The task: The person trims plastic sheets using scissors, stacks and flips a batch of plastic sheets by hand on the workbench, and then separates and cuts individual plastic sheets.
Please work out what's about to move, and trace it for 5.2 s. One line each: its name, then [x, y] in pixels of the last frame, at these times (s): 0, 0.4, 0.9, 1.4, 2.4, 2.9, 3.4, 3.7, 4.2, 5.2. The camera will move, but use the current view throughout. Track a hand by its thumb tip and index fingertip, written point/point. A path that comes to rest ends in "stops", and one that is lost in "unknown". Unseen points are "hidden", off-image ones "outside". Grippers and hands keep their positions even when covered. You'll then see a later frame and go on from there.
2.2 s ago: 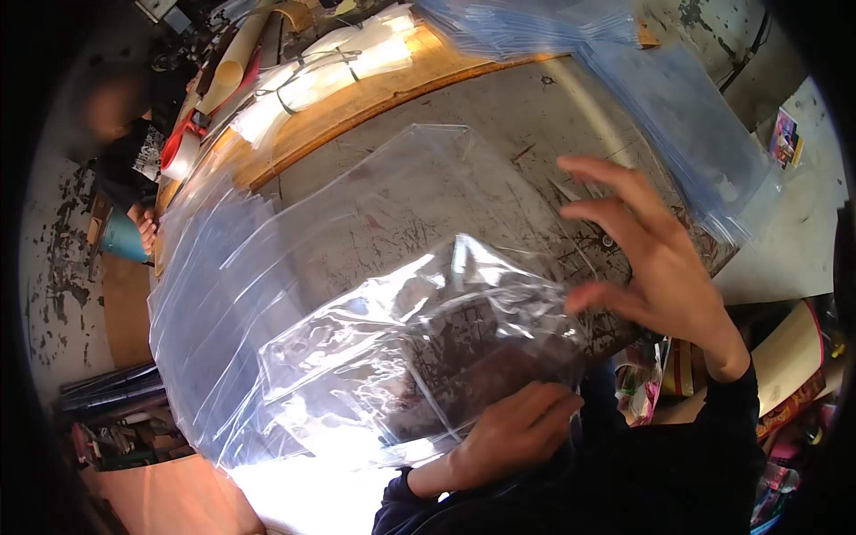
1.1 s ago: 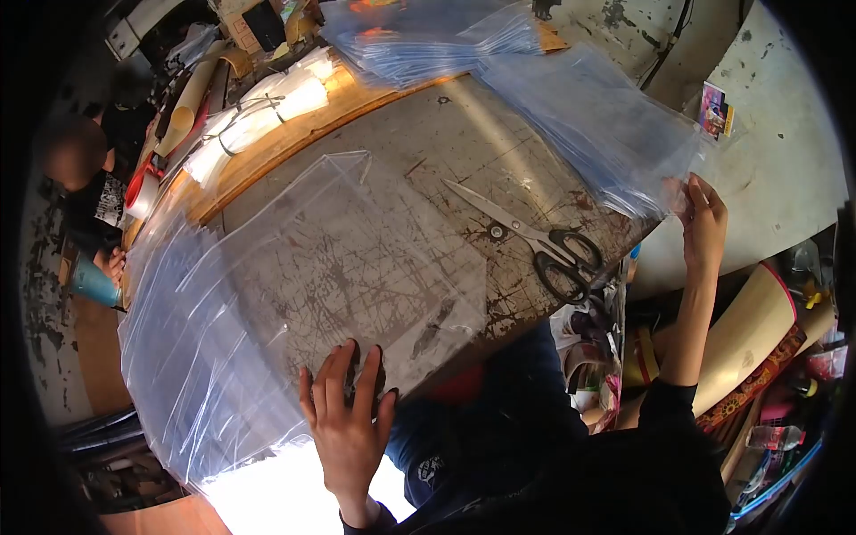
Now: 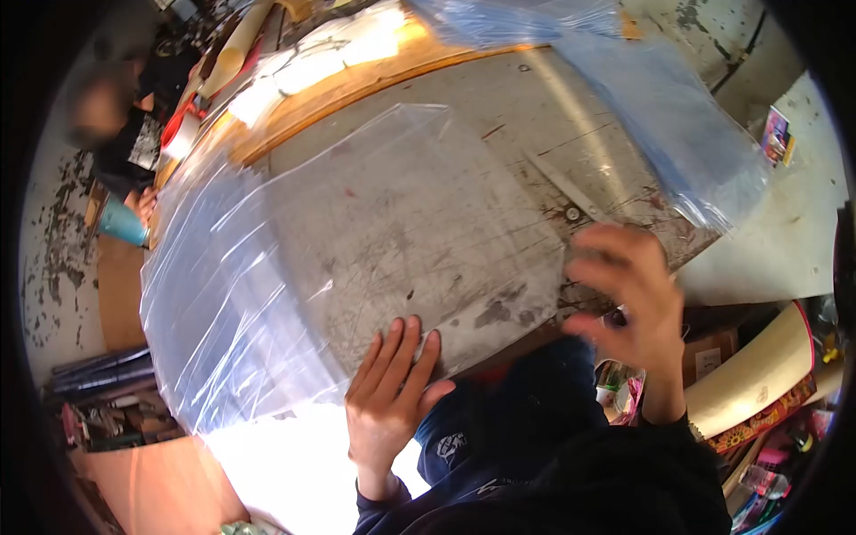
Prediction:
clear plastic sheet: [408, 241] [395, 241] [389, 258] [409, 260] [414, 242] [407, 230] [451, 238] [440, 241] [499, 214] [494, 231]
left hand: [457, 380]/[434, 336] [461, 380]/[445, 343] [414, 418]/[406, 388] [400, 363]/[389, 330] [439, 352]/[414, 324] [442, 355]/[422, 327] [400, 382]/[345, 360] [369, 382]/[320, 372] [495, 380]/[485, 372] [510, 408]/[467, 335]
right hand: [586, 306]/[597, 259] [552, 294]/[553, 278] [559, 249]/[559, 235] [503, 396]/[512, 355] [521, 377]/[539, 375] [524, 375]/[543, 361] [634, 265]/[638, 247] [516, 327]/[523, 296] [500, 377]/[490, 340] [506, 372]/[480, 343]

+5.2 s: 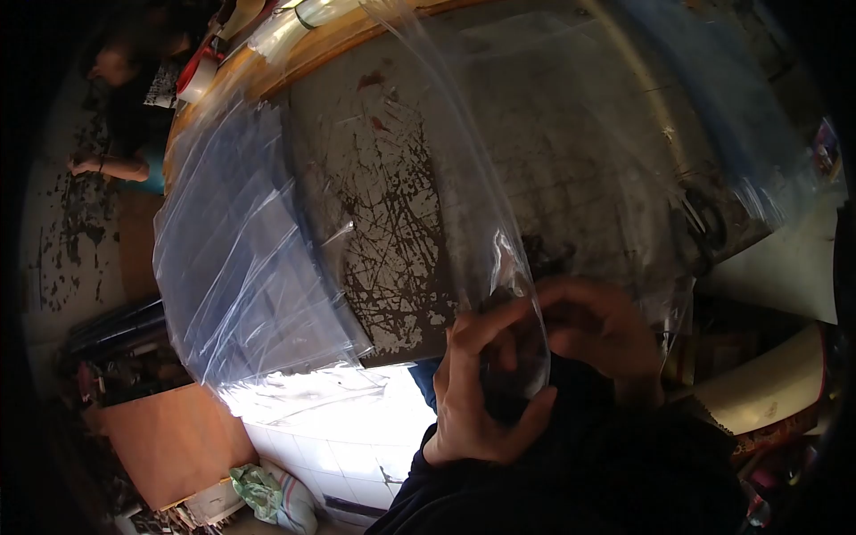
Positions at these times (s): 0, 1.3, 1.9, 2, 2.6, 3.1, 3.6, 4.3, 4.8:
clear plastic sheet: [542, 181] [571, 136] [527, 126] [522, 132] [578, 362] [591, 22] [743, 103] hidden hidden
clear plastic sheet: hidden hidden hidden hidden hidden hidden [220, 273] [214, 282] [192, 295]
left hand: [544, 388]/[508, 300] [591, 334]/[556, 311] [545, 211]/[545, 213] [541, 212]/[546, 213] [422, 463]/[435, 419] [220, 398]/[217, 347] [336, 315]/[275, 283] [251, 301]/[212, 279] [166, 288]/[176, 275]
right hand: [547, 349]/[521, 310] [605, 203]/[620, 119] [600, 213]/[591, 173] [600, 216]/[589, 179] [502, 119]/[355, 40] unknown

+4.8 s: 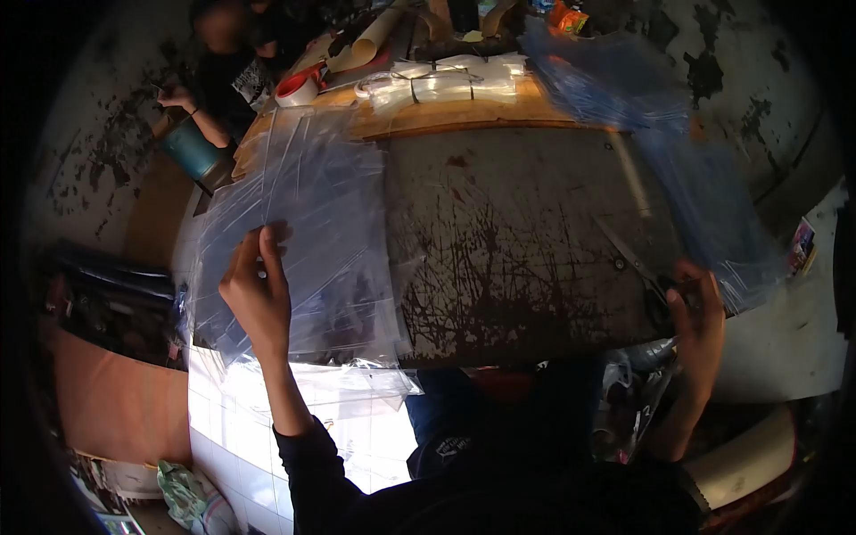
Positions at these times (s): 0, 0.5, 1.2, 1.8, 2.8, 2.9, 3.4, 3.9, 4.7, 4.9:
clear plastic sheet: [305, 247] [563, 315] [542, 269] [525, 249] [568, 251] [549, 239] [489, 236] [452, 239] [483, 241] [484, 243]
left hand: [278, 233]/[284, 230] [490, 366]/[478, 324] [458, 348]/[450, 338] [469, 360]/[475, 351] [400, 339]/[396, 345] [380, 341]/[378, 345] [375, 339]/[370, 340] [375, 343]/[370, 351] [465, 360]/[466, 352] [468, 358]/[469, 350]
right hand: [668, 292]/[675, 268] [659, 294]/[662, 265] [587, 265]/[577, 222] [591, 263]/[581, 219] [655, 342]/[652, 324] [641, 331]/[637, 310] [550, 366]/[547, 345] [531, 381]/[525, 359] [525, 380]/[523, 354] [526, 378]/[523, 352]

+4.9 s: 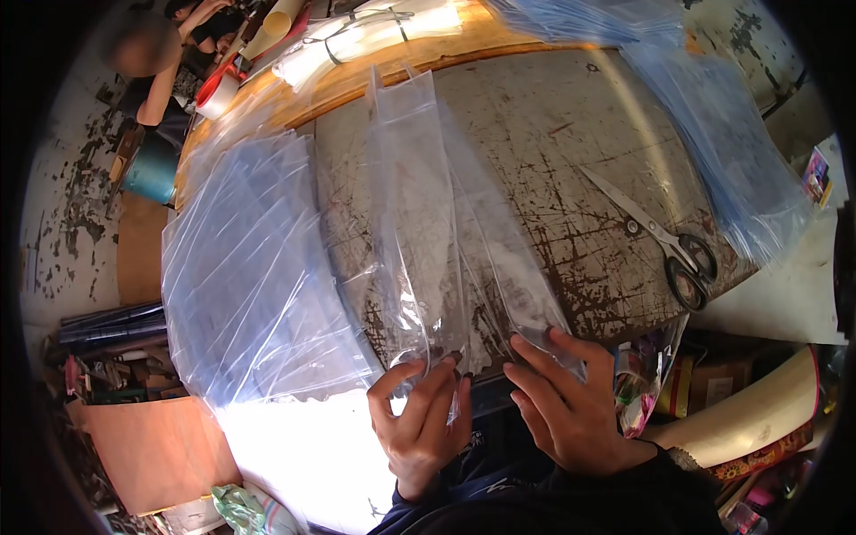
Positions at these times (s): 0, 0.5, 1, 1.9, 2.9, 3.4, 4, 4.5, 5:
clear plastic sheet: [441, 241] [474, 244] [609, 224] [739, 157] hidden hidden hidden hidden hidden
clear plastic sheet: hidden hidden [231, 307] [273, 292] [461, 262] [450, 262] [448, 262] [443, 249] [455, 239]
left hand: [452, 381]/[450, 376] [437, 389]/[431, 384] [524, 420]/[484, 371] [256, 325]/[257, 304] [539, 377]/[524, 363] [537, 346]/[528, 347] [350, 376]/[322, 368] [363, 380]/[321, 356] [369, 395]/[338, 381]
right hand: [526, 396]/[517, 371] [565, 358]/[617, 292] [765, 298]/[770, 262] [786, 299]/[787, 273] [582, 360]/[587, 350] [580, 345]/[588, 339] [631, 309]/[632, 306] [634, 300]/[638, 308] [643, 297]/[645, 303]

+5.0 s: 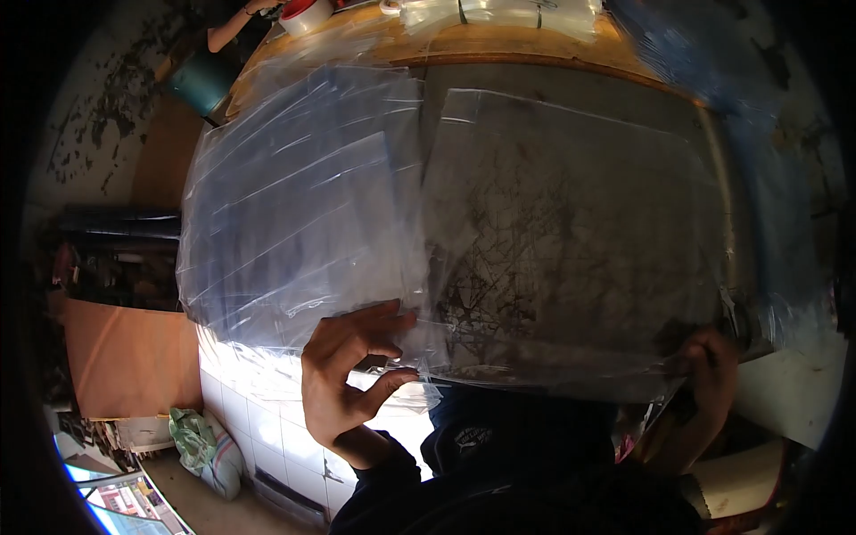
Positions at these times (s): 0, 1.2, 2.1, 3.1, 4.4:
clear plastic sheet: [568, 241] [602, 292] [591, 286] [540, 232] [647, 293]
left hand: [425, 376]/[393, 352] [407, 277]/[393, 276] [389, 368]/[412, 369] [571, 352]/[625, 319] [634, 447]/[669, 436]
right hand: [687, 345]/[686, 351] [654, 402]/[662, 401] [671, 331]/[692, 312] [605, 390]/[616, 383] [739, 389]/[752, 357]

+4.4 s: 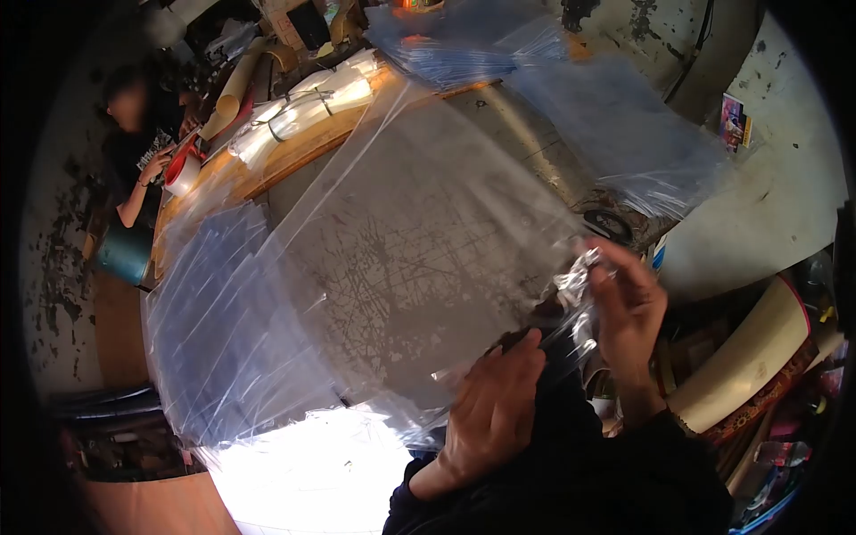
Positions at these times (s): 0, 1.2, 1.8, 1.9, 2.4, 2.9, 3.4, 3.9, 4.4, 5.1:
clear plastic sheet: [415, 261] [628, 135] hidden hidden hidden hidden hidden hidden hidden hidden
stack of clear bluish plastic sheets: [618, 134] [618, 134] [618, 134] [618, 134] [616, 123] [615, 122] [616, 122] [634, 82] [542, 84] [487, 218]
left hand: [521, 380]/[535, 353] [537, 513]/[588, 473] [516, 505]/[570, 494] [498, 494]/[549, 477] [431, 430]/[460, 394] [468, 345]/[488, 313] [477, 322]/[497, 293] [493, 225]/[498, 185] [377, 104]/[384, 101] [377, 199]/[375, 197]
right hand: [602, 273]/[598, 239] [601, 368]/[584, 364] [694, 257]/[704, 167] [637, 229]/[637, 148] [648, 221]/[657, 161] [664, 200]/[637, 192] [665, 191]/[674, 151] [741, 114]/[750, 71] unknown

